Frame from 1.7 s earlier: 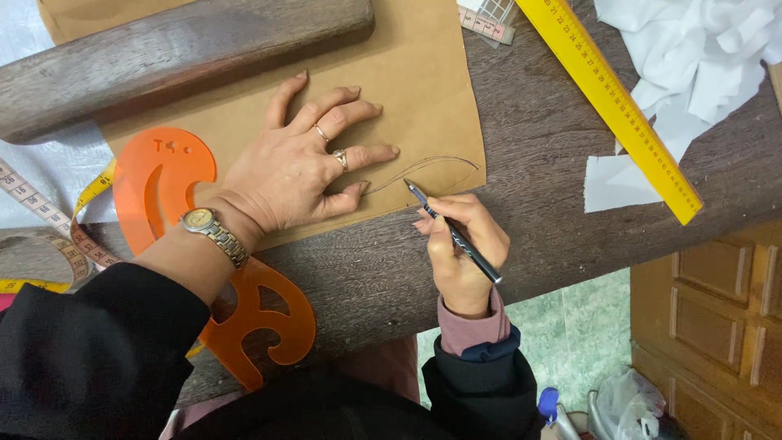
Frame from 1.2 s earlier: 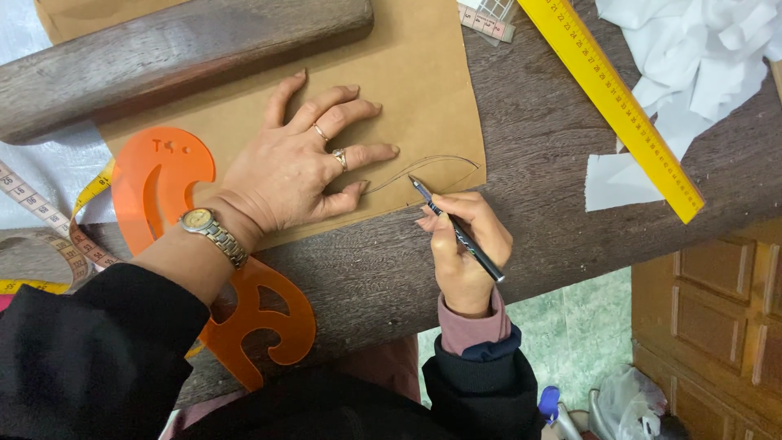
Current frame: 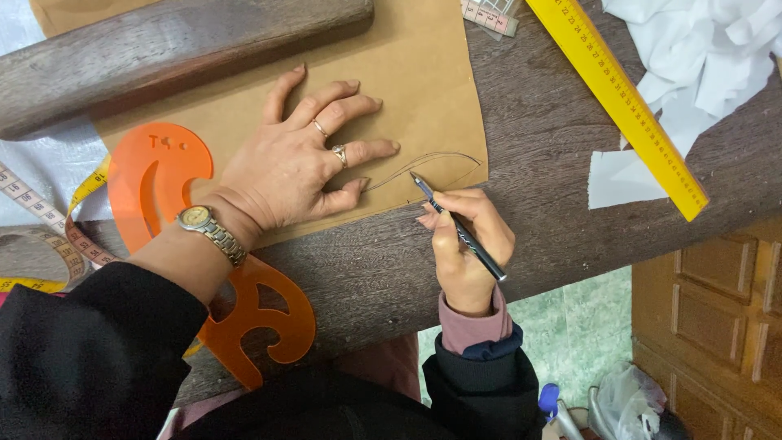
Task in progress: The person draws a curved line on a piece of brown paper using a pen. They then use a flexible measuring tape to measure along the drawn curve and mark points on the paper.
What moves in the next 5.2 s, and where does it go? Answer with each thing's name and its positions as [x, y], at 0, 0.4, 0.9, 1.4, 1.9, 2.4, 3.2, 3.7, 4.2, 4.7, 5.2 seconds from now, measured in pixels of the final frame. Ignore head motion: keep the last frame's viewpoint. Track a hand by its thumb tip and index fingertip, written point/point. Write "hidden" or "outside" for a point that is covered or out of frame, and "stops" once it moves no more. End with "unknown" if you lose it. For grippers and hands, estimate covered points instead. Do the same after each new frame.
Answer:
black pen: [458, 226] [458, 226] [467, 222] [470, 222] [473, 221] [475, 220] [468, 223] [470, 222] [465, 223] [476, 221] [479, 221]
right hand: [447, 215]/[439, 201] [448, 213]/[440, 200] [459, 207]/[452, 199] [464, 208]/[456, 198] [465, 208]/[458, 196] [469, 205]/[462, 196] [459, 210]/[453, 198] [463, 206]/[456, 199] [457, 212]/[449, 198] [469, 205]/[462, 196] [471, 206]/[466, 196]

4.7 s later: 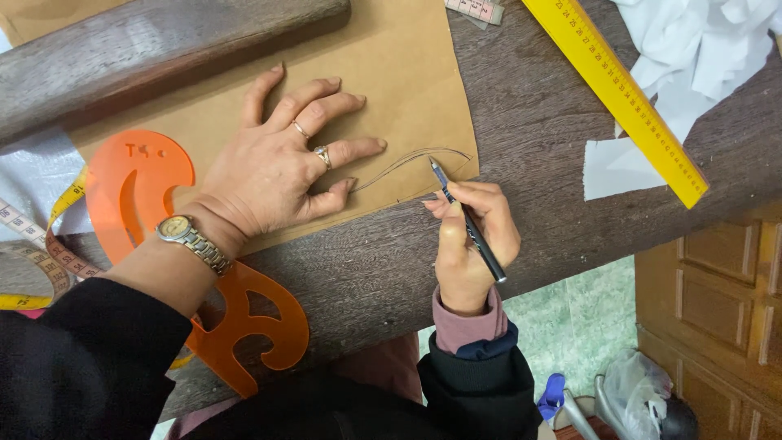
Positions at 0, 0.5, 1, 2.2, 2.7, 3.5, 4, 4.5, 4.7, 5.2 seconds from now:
left hand: [352, 186]/[381, 145] [352, 184]/[381, 146] [352, 184]/[379, 145] [433, 135]/[466, 124] stops

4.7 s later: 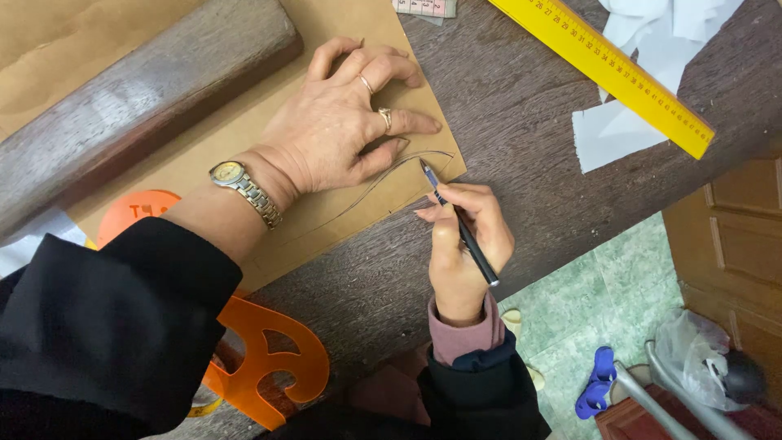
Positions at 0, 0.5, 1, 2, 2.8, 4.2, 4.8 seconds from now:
black pen: [458, 221] [460, 221] [457, 220] [463, 221] [517, 197] [496, 92] [513, 101]
left hand: [403, 143]/[435, 127] [403, 143]/[434, 127] [402, 142]/[432, 126] [398, 144]/[432, 126] [403, 139]/[433, 116] [471, 216]/[450, 178] [473, 206]/[455, 165]
right hand: [450, 205]/[442, 197] [453, 203]/[444, 199] [449, 204]/[442, 197] [455, 204]/[448, 195] [519, 189]/[522, 158] [469, 119]/[443, 122] [483, 117]/[474, 122]

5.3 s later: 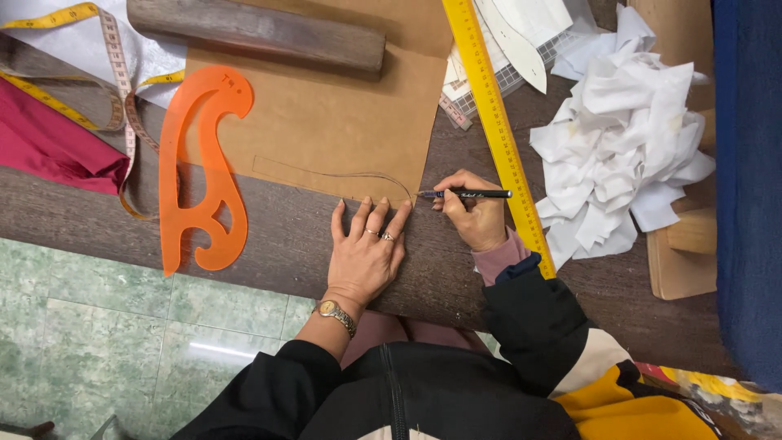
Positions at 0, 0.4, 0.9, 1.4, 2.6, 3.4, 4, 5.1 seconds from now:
black pen: [464, 194] [466, 192] [464, 193] [465, 188] [426, 157] [366, 106] [352, 100] [352, 100]
yellow and white measuring tape: [125, 92] [125, 92] [125, 92] [125, 92] [125, 92] [39, 43] [81, 44] [34, 57]
long dark wooden block: [257, 33] [257, 33] [257, 33] [257, 33] [257, 33] [257, 33] [288, 48] [323, 39]
left hand: [401, 236]/[410, 204] [399, 237]/[408, 203] [396, 238]/[407, 204] [396, 236]/[407, 202] [376, 237]/[384, 205] [156, 105]/[143, 80] [162, 80]/[151, 82] outside
right hand: [443, 190]/[436, 190] [446, 188]/[440, 190] [445, 189]/[437, 190] [445, 182]/[434, 181] [411, 162]/[399, 132] [361, 111]/[369, 91] [316, 78]/[303, 14] [302, 55]/[310, 11]

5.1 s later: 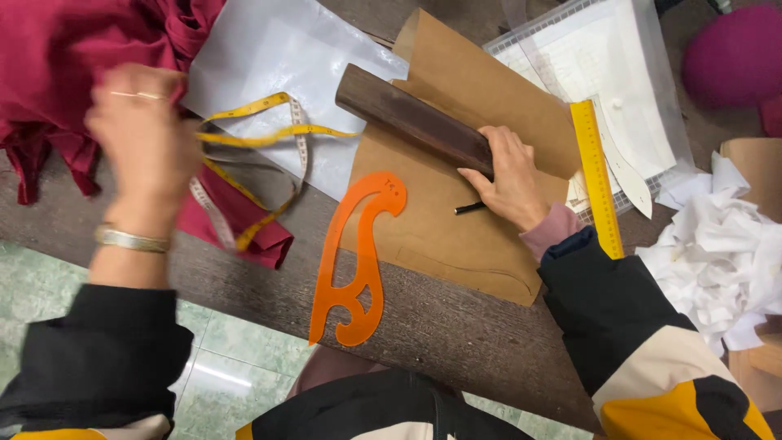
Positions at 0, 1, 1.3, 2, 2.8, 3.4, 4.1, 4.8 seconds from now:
yellow and white measuring tape: [250, 153] [249, 162] [432, 243] [399, 263] [418, 278] [417, 286] [417, 285] [412, 282]
left hand: [175, 132]/[177, 81] [130, 83]/[156, 66] [425, 237]/[447, 212] [461, 314]/[480, 294] [514, 313]/[512, 314] [520, 316]/[527, 307] [523, 305]/[522, 303] [530, 306]/[527, 304]
right hand: [461, 168]/[477, 136] [458, 171]/[471, 133] [411, 286]/[398, 216] [502, 322]/[490, 327] [533, 313]/[530, 299] [536, 316]/[537, 300] [536, 304]/[532, 302] [537, 301]/[534, 302]

